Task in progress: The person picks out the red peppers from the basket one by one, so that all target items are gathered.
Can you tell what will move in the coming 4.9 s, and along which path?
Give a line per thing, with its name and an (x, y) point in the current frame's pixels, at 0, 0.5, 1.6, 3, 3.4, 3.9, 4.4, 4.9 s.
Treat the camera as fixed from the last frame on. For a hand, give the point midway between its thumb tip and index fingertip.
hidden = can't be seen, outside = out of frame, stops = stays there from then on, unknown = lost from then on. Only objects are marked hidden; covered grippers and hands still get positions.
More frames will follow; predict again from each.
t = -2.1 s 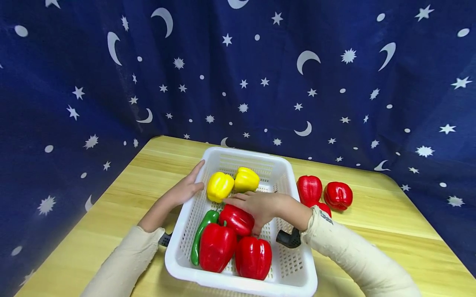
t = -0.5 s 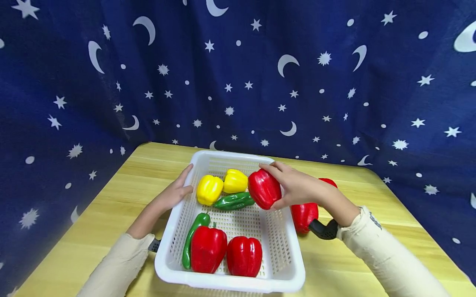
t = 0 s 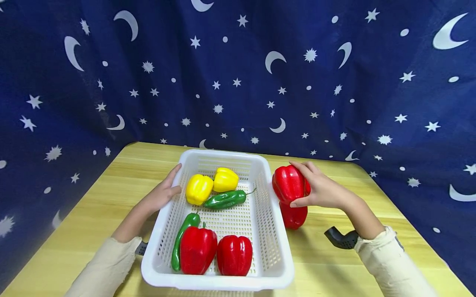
red bell pepper: (290, 184) (317, 187) (323, 209) stops
right hand: (297, 184) (325, 188) (331, 212) (328, 214) (329, 214) (323, 206) (305, 204) (277, 214)

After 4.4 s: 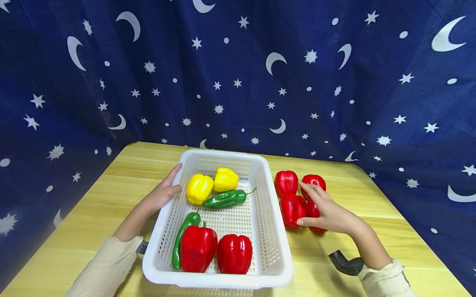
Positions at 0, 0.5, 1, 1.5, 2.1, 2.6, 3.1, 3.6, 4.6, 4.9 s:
red bell pepper: (234, 254) (234, 254) (234, 254) (234, 254) (234, 251) (234, 252) (238, 252) (243, 248) (285, 219) (296, 219)
right hand: (304, 204) (277, 214) (247, 240) (239, 256) (237, 251) (237, 255) (238, 255) (247, 252) (294, 222) (305, 223)

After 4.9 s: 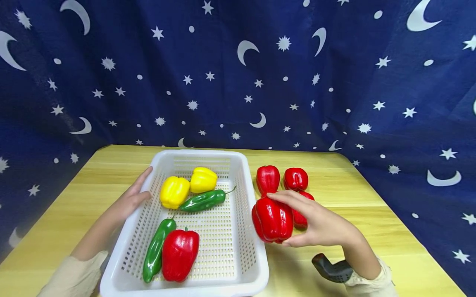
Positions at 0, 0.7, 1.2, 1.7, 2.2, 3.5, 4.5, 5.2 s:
red bell pepper: (272, 219) (281, 233) (278, 242) (279, 247) (284, 248) (267, 265) stops
right hand: (281, 224) (284, 237) (281, 249) (282, 254) (284, 254) (279, 212) (215, 205) (186, 248)

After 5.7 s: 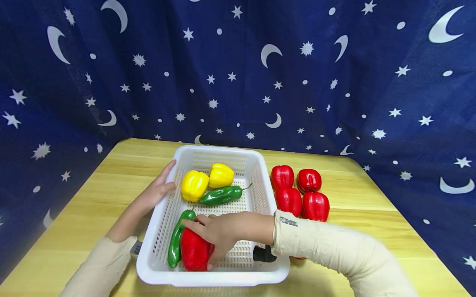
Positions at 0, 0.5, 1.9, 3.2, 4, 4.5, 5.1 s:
long red bell pepper: (197, 247) (198, 243) (206, 239) (221, 221) (237, 213) (250, 208) (263, 203)
right hand: (198, 249) (198, 245) (207, 242) (222, 223) (240, 215) (252, 209) (267, 203)

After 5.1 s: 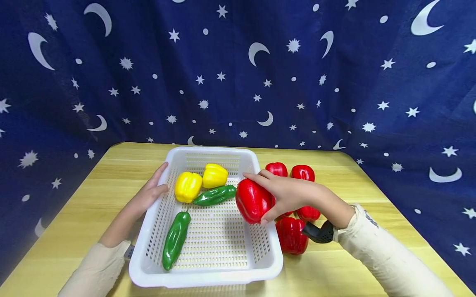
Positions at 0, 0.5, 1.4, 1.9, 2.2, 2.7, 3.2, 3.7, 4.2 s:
long red bell pepper: (254, 200) (264, 200) (296, 205) (318, 211) (327, 215) (325, 225) (325, 231) (324, 233) (324, 236)
right hand: (258, 200) (269, 201) (302, 206) (325, 213) (332, 218) (331, 229) (330, 234) (329, 237) (327, 240)

